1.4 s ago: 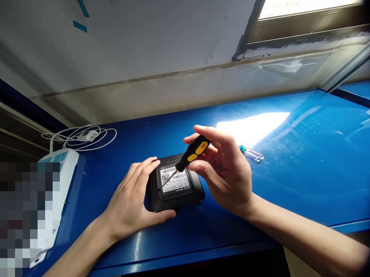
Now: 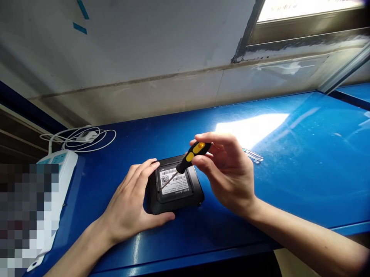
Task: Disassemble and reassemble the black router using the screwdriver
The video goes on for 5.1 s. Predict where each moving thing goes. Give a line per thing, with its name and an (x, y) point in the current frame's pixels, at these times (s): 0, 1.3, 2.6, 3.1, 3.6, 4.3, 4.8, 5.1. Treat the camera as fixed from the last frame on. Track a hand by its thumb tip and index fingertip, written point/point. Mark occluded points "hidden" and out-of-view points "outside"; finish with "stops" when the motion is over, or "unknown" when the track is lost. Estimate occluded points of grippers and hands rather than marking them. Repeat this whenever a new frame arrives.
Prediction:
black and yellow screwdriver: (189, 158) (216, 150) (211, 162) stops
clear blue-handled screwdriver: (251, 155) (251, 155) (248, 181) (246, 178) (224, 185) (244, 185) (244, 164) (231, 159)
right hand: (192, 156)/(196, 139) (202, 140)/(202, 134) (264, 185)/(258, 175) (262, 180)/(250, 173) (250, 180)/(229, 186) (263, 187)/(241, 181) (275, 167)/(245, 159) (261, 156)/(230, 155)

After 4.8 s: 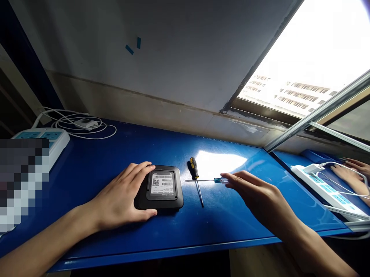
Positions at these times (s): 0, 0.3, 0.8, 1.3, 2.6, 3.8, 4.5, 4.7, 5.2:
clear blue-handled screwdriver: (216, 181) (209, 176) (210, 176) (196, 168) (218, 177) (219, 181) stops
left hand: (153, 207)/(156, 168) (153, 208)/(156, 168) (153, 209)/(156, 169) (154, 213)/(156, 169) (156, 213)/(156, 168) (153, 216)/(154, 166) stops
right hand: (234, 186)/(219, 176) (228, 176)/(210, 172) (227, 176)/(210, 171) (210, 158)/(197, 163) (202, 172)/(202, 168) (174, 166)/(174, 172) (167, 165)/(170, 159) (167, 161)/(171, 164) (176, 219)/(176, 161)

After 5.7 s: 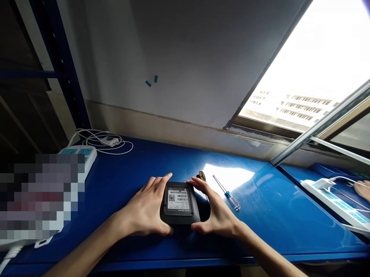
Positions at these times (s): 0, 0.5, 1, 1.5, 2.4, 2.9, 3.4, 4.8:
black and yellow screwdriver: (203, 178) (203, 178) (203, 178) (203, 178) (203, 178) (203, 178) (204, 183) (224, 173)
black router cover with label: (179, 202) (196, 193) (202, 173) (181, 168) (184, 174) (182, 214) (189, 213) (195, 216)
router shell with green circuit board: (179, 224) (162, 204) (148, 215) (132, 227) (131, 224) (127, 215) (123, 205) (123, 205)
left hand: (168, 231)/(172, 177) (156, 230)/(158, 173) unknown
right hand: (191, 230)/(192, 179) (208, 216)/(209, 172) (213, 187)/(206, 152) (178, 180)/(168, 154) (181, 196)/(171, 157) (177, 240)/(166, 188) (195, 180)/(198, 172) (216, 177)/(230, 162)

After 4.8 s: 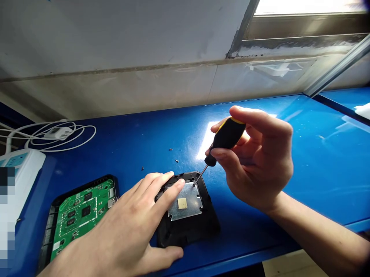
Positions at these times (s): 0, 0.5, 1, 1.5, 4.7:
black and yellow screwdriver: (220, 145) (190, 163) (188, 173) hidden (209, 162)
small black screw: (194, 184) (182, 187) hidden hidden (174, 191)
left hand: (170, 238)/(185, 183) (174, 241)/(184, 187) (174, 239)/(186, 183) (176, 242)/(183, 183) (178, 242)/(183, 183)
right hand: (207, 152)/(234, 112) (184, 175)/(193, 137) unknown

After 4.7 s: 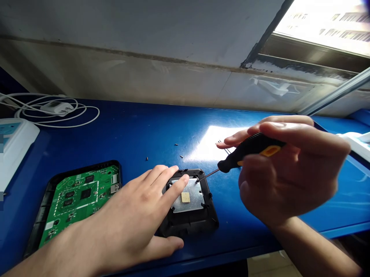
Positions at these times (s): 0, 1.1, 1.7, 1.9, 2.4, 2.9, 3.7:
black and yellow screwdriver: (242, 156) (251, 138) (229, 131) (227, 131) (229, 132) (257, 157) (265, 170)
small black screw: (198, 181) (207, 172) (194, 161) (198, 160) (206, 165) stops
left hand: (176, 233)/(188, 178) (173, 235)/(187, 179) (170, 233)/(188, 179) (170, 233)/(186, 180) stops
right hand: (242, 158)/(273, 121) (248, 131)/(284, 96) (231, 119)/(243, 104) (228, 120)/(237, 106) (235, 116)/(243, 103) (244, 149)/(270, 118) unknown

